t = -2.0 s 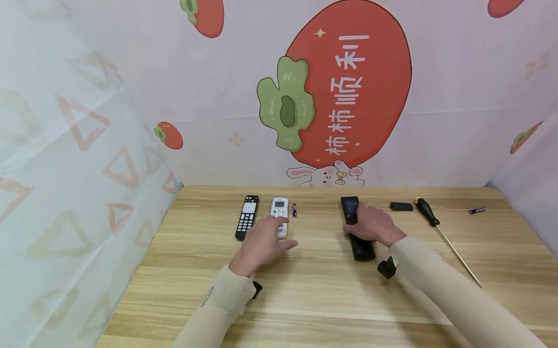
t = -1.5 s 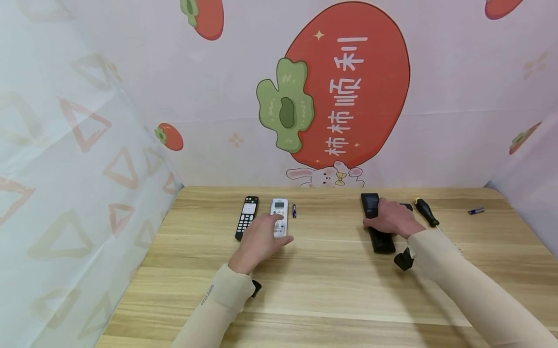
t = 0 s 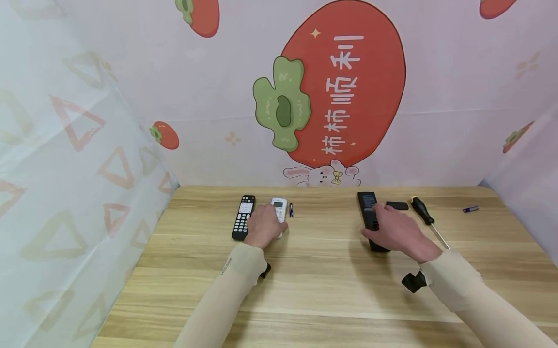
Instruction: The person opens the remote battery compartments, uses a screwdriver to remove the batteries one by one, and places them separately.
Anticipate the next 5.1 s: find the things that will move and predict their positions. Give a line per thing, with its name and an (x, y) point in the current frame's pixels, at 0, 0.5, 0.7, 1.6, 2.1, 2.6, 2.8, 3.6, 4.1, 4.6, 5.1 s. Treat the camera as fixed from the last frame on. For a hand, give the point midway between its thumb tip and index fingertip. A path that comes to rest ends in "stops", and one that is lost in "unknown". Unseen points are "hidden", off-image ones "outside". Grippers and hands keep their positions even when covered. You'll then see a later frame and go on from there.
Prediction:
white remote control: (277, 217) (299, 229) (307, 237) (321, 253) stops
left hand: (275, 224) (294, 233) (302, 241) (318, 255) (306, 244) (296, 231) (296, 230) (298, 230) (298, 231) (300, 232) (311, 244)
right hand: (366, 223) (367, 223) (367, 223) (350, 239) (330, 248) (325, 257) (327, 257) (327, 260) (324, 261) (325, 261) (331, 258)

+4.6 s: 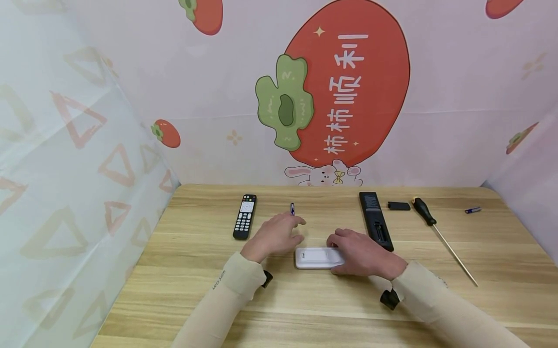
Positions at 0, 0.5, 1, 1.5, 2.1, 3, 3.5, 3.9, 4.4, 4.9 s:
white remote control: (321, 257) (321, 257) (322, 258) (324, 256) (321, 241) stops
small white battery cover: (312, 256) (314, 256) hidden hidden hidden hidden (322, 246) stops
left hand: (301, 232) (313, 244) (322, 261) (321, 260) (320, 241) (325, 240) (315, 230) (316, 243) stops
right hand: (326, 261) (333, 258) (342, 257) (355, 258) (363, 258) (354, 258) (345, 257) (334, 252) (319, 248) (317, 250)

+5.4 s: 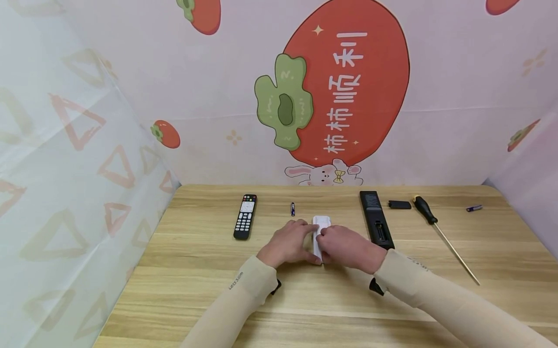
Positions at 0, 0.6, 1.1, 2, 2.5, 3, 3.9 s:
small white battery cover: (322, 246) (322, 245) (321, 245) (322, 242) (323, 237) (324, 233) (324, 229)
right hand: (318, 252) (316, 252) (317, 252) (321, 250) (323, 250) (322, 243) (324, 235)

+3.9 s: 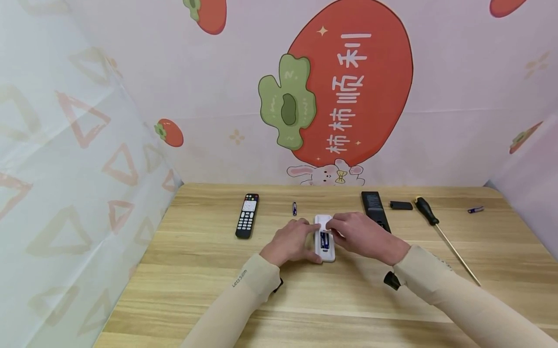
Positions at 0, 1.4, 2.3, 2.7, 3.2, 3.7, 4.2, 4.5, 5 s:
small white battery cover: (326, 228) (326, 227) (326, 227) (326, 226) (333, 220) (350, 207) (350, 202) stops
right hand: (325, 234) (324, 234) (325, 234) (325, 233) (331, 224) (344, 211) (345, 205) stops

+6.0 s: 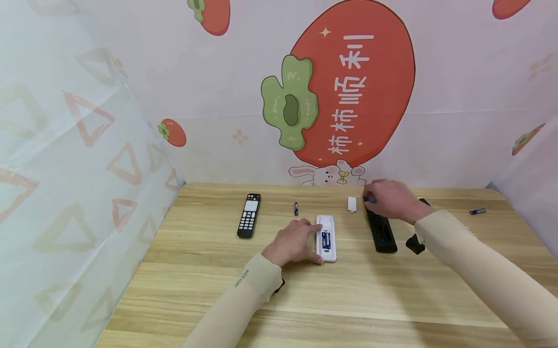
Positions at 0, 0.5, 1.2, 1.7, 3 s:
white remote control: (326, 239) (326, 238) (326, 239) (327, 238) (328, 226)
left hand: (319, 245) (319, 244) (321, 238) (325, 233) (330, 222)
right hand: (365, 203) (393, 196) (420, 199) (424, 206) (423, 208)

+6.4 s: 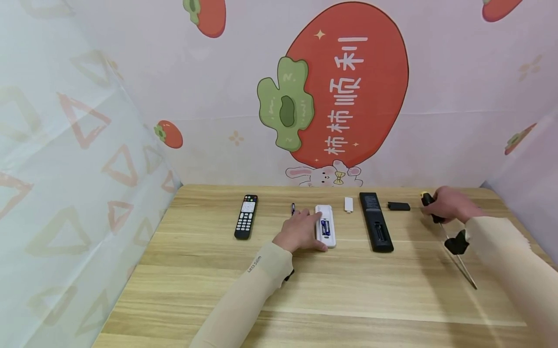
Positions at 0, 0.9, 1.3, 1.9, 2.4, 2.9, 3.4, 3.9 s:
black and yellow screwdriver: (443, 226) (418, 208) (402, 197) (384, 187) (371, 187) (361, 189) (352, 189) (346, 188)
right hand: (427, 213) (405, 188) (396, 176) (388, 162) (376, 164) (365, 167) (356, 168) (351, 168)

